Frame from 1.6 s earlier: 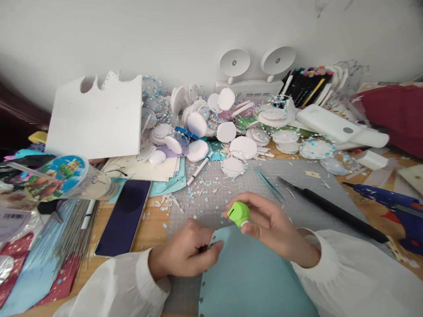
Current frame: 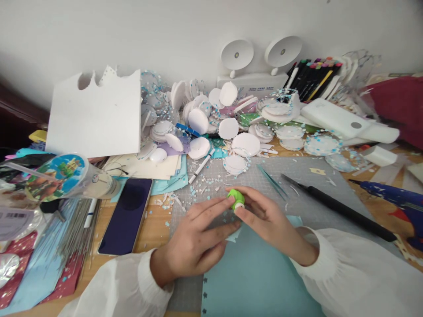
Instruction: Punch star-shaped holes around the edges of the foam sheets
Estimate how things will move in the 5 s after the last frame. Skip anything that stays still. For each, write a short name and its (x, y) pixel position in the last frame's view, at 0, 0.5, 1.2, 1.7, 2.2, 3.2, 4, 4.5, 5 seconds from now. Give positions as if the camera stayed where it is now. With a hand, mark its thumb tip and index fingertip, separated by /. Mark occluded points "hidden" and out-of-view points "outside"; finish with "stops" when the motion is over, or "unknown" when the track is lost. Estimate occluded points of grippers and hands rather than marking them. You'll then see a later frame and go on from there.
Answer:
small green craft punch: (236, 199) (238, 204) (237, 212) (235, 212) (232, 212) (229, 217) (226, 231) (228, 226) (232, 216)
light blue foam sheet with star holes: (256, 278) (256, 279) (254, 280) (253, 280) (252, 277) (249, 273) (250, 284) (250, 284) (249, 278)
left hand: (221, 238)/(242, 225) (218, 234)/(236, 221) (217, 224)/(224, 223) (217, 224)/(222, 227) (218, 220)/(220, 225) (213, 220)/(218, 227) (240, 255)/(217, 232) (232, 244)/(218, 230) (213, 221)/(212, 230)
right hand: (235, 208)/(229, 190) (242, 210)/(230, 192) (235, 230)/(231, 203) (231, 229)/(228, 203) (228, 230)/(225, 207) (225, 231)/(221, 213) (224, 238)/(224, 234) (223, 236)/(221, 226) (228, 231)/(223, 213)

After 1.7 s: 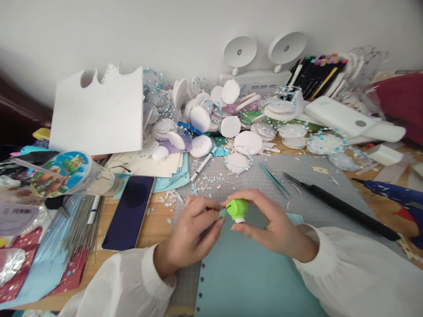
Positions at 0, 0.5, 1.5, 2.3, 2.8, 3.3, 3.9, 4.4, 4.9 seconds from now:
small green craft punch: (237, 210) (233, 210) (231, 215) (227, 229) (230, 224) (234, 213) (237, 216) (231, 229) (232, 228)
left hand: (219, 221)/(224, 224) (219, 217)/(222, 222) (215, 217)/(220, 224) (242, 252)/(218, 229) (234, 241)/(219, 228) (215, 218)/(214, 227) (214, 219)/(215, 228) (242, 251)/(223, 224) (240, 248)/(225, 226)
right hand: (233, 226)/(230, 201) (229, 227)/(227, 205) (227, 229)/(223, 210) (226, 235)/(226, 231) (224, 233)/(222, 223) (229, 229)/(225, 210) (231, 226)/(231, 216) (231, 234)/(230, 229) (229, 234)/(229, 227)

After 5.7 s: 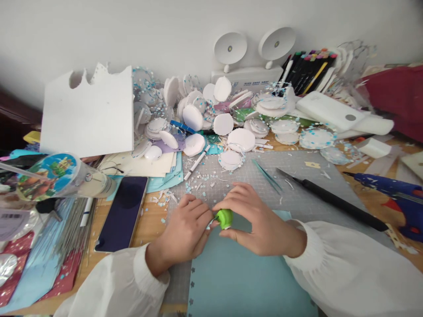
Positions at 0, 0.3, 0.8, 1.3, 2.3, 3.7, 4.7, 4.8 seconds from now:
small green craft punch: (225, 218) (223, 216) (227, 210) (227, 210) (243, 187) (231, 216) stops
right hand: (221, 232)/(216, 214) (224, 228)/(215, 210) (226, 221)/(215, 202) (226, 224)/(219, 204) (252, 177)/(232, 187) (228, 234)/(222, 216) (224, 228)/(223, 218) (224, 227)/(224, 218)

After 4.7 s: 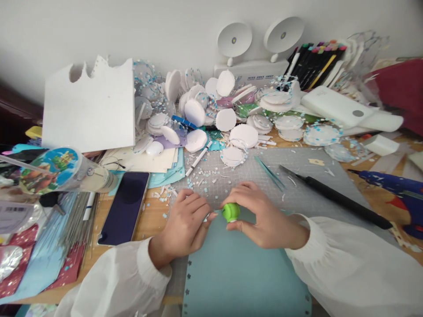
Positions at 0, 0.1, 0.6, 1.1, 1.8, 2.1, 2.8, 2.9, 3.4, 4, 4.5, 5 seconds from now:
small green craft punch: (231, 212) (231, 212) (227, 217) (227, 222) (227, 210) (233, 188) (237, 186) (236, 185) (239, 183) (236, 201) (233, 205) (231, 208)
light blue foam sheet with star holes: (243, 267) (244, 267) (244, 271) (244, 271) (242, 267) (244, 266) (239, 262) (238, 263) (239, 264) (233, 261) (229, 262) (229, 263)
left hand: (212, 214)/(211, 222) (211, 212)/(209, 221) (238, 233)/(219, 214) (239, 238)/(218, 218) (210, 211)/(213, 215) (211, 212)/(211, 216) (210, 206)/(209, 217) (210, 208)/(210, 218) (210, 209)/(216, 210) (207, 205)/(215, 202) stops
right hand: (225, 224)/(225, 213) (226, 222)/(226, 213) (229, 222)/(227, 220) (232, 223)/(226, 222) (222, 224)/(221, 208) (230, 198)/(226, 191) (232, 193)/(233, 189) (234, 190)/(233, 191) (236, 189)/(233, 186) (229, 212)/(229, 199) (227, 218)/(226, 204) (225, 221)/(225, 206)

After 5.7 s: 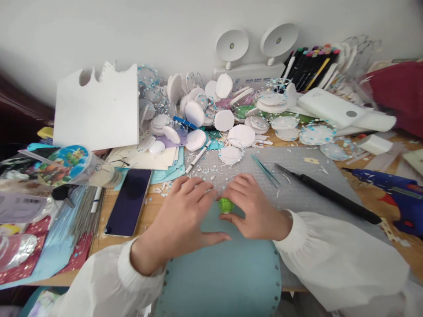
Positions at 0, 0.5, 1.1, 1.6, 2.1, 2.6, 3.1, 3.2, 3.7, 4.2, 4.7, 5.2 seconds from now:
small green craft punch: (225, 205) (225, 212) (223, 207) (224, 206) (223, 206) (226, 203) (229, 194) (234, 185) (234, 190) (229, 197) (229, 196) (226, 200)
light blue foam sheet with star holes: (221, 261) (224, 264) (224, 255) (222, 252) stops
left hand: (229, 237)/(219, 198) (231, 223)/(214, 209) (218, 215)/(216, 206) (211, 205)/(212, 211) (211, 204)/(212, 210) (208, 202)/(210, 208) (207, 201)/(208, 207) stops
right hand: (220, 213)/(223, 206) (228, 213)/(226, 214) (220, 213)/(221, 207) (217, 215)/(219, 206) (220, 215)/(216, 204) (224, 213)/(216, 201) (224, 205)/(221, 194) (227, 193)/(224, 186) (227, 201)/(224, 191) (224, 209)/(220, 195) (227, 208)/(220, 192) (224, 212)/(218, 196)

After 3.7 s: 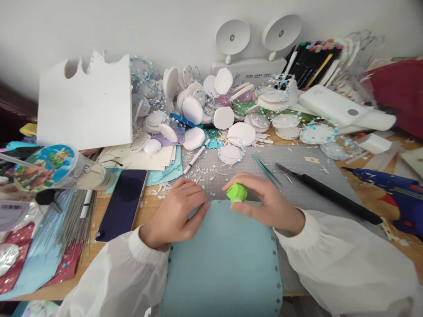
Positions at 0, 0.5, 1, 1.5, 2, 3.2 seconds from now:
small green craft punch: (237, 193) (230, 200) (231, 199) (228, 203) (227, 203) (227, 209)
light blue foam sheet with star holes: (223, 257) (222, 257) (222, 258) (222, 257) (222, 258) (226, 285)
left hand: (207, 205)/(207, 211) (208, 206)/(207, 212) (208, 205)/(206, 211) (206, 203)/(206, 210) (205, 204)/(206, 209) (236, 221)/(218, 206)
right hand: (230, 205)/(226, 194) (225, 213)/(221, 197) (228, 212)/(221, 195) (226, 216)/(218, 198) (225, 217)/(218, 198) (224, 215)/(228, 212)

